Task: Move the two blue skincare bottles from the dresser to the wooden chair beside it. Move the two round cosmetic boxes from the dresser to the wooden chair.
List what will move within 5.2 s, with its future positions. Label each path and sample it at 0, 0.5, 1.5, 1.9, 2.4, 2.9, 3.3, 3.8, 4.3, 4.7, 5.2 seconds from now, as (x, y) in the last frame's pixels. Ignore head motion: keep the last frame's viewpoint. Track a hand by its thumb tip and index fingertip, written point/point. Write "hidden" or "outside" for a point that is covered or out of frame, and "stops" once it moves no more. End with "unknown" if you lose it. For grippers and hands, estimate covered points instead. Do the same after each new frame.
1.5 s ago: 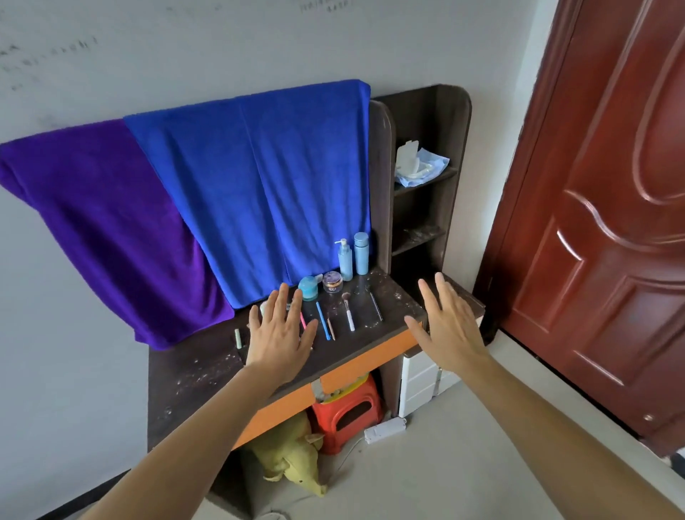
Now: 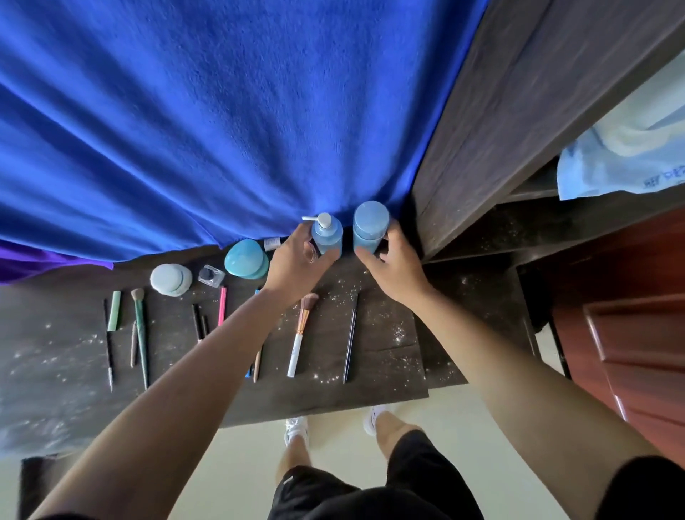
blue pump bottle: (326, 233) (319, 249) outside outside outside outside outside outside outside stops
blue bottle with wide cap: (369, 227) (399, 258) outside hidden outside outside outside outside outside stops
left hand: (339, 248)/(324, 231) (329, 266)/(312, 238) outside unknown
right hand: (356, 250)/(375, 219) (376, 278)/(404, 246) outside unknown

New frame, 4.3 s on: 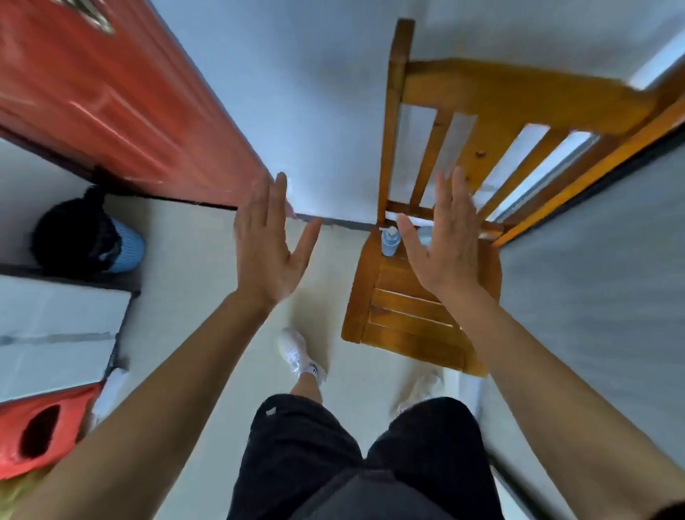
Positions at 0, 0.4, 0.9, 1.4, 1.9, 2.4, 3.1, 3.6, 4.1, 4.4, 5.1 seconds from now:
left hand: (315, 216)/(283, 177) outside unknown
right hand: (400, 211)/(441, 167) (19, 168)/outside outside outside outside outside outside outside outside outside outside

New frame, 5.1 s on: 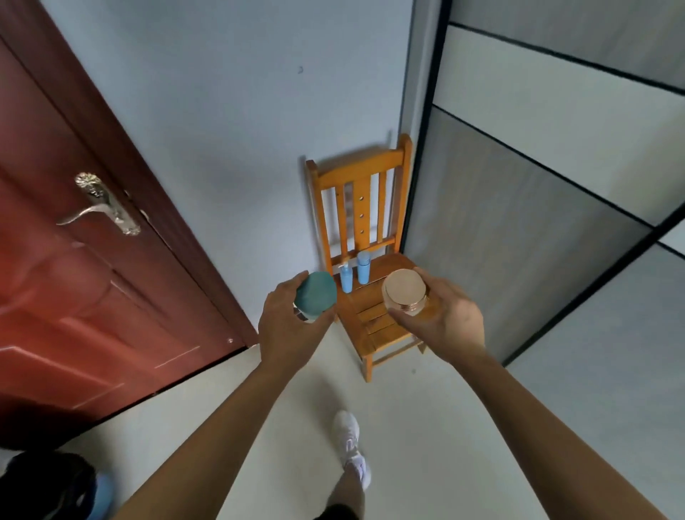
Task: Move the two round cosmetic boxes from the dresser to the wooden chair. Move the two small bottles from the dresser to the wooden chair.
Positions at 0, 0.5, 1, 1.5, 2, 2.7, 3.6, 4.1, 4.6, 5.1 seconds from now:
teal round cosmetic jar: (316, 295) (371, 204) (390, 232) (389, 265) stops
rose-gold round cosmetic jar: (405, 292) (432, 198) (424, 225) (410, 259) (399, 260) stops
left hand: (338, 306)/(306, 272) (387, 212)/(364, 189) (403, 234)/(381, 223) (398, 267)/(382, 259) (394, 270)/(377, 261) (319, 171)/(298, 159) unknown
right hand: (392, 310)/(414, 272) (420, 209)/(439, 192) (418, 230)/(424, 220) (405, 264)/(412, 254) (398, 270)/(404, 253) (351, 149)/(346, 128) unknown

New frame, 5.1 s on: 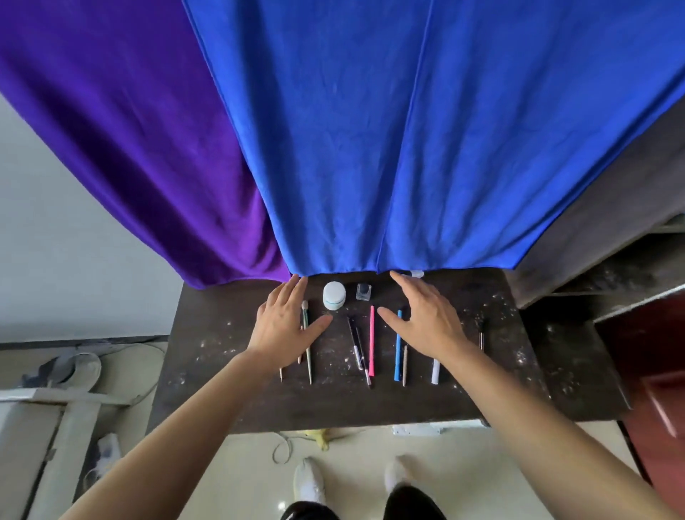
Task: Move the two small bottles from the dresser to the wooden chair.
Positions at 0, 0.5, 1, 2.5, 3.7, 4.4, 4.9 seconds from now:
small white bottle: (334, 295) (334, 295) (334, 278) hidden outside outside outside
small square glass bottle with black cap: (364, 292) (364, 292) (382, 274) hidden hidden outside outside
left hand: (328, 314)/(302, 275) (345, 304)/(322, 283) (345, 284)/(326, 267) unknown
right hand: (381, 308)/(395, 271) (363, 302)/(370, 277) (379, 282)/(384, 268) unknown

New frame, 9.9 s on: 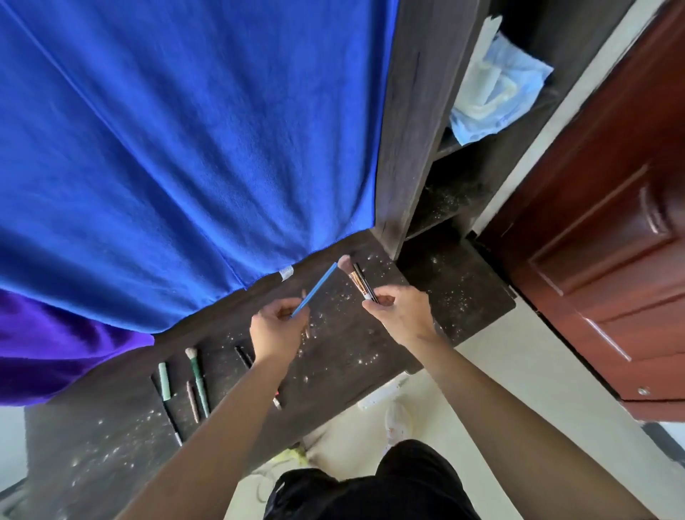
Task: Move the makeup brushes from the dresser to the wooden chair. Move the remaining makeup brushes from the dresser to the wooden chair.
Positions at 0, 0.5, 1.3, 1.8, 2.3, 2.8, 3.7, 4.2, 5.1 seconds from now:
blue brush and short tan brush bunch: (314, 291) (481, 360) hidden outside outside outside outside outside hidden
white-handled powder brush and thin black brush bunch: (362, 285) (573, 417) hidden hidden outside outside outside outside hidden
left hand: (305, 309)/(307, 306) (456, 377)/(463, 370) unknown
right hand: (365, 302)/(369, 303) (557, 434)/(559, 439) unknown

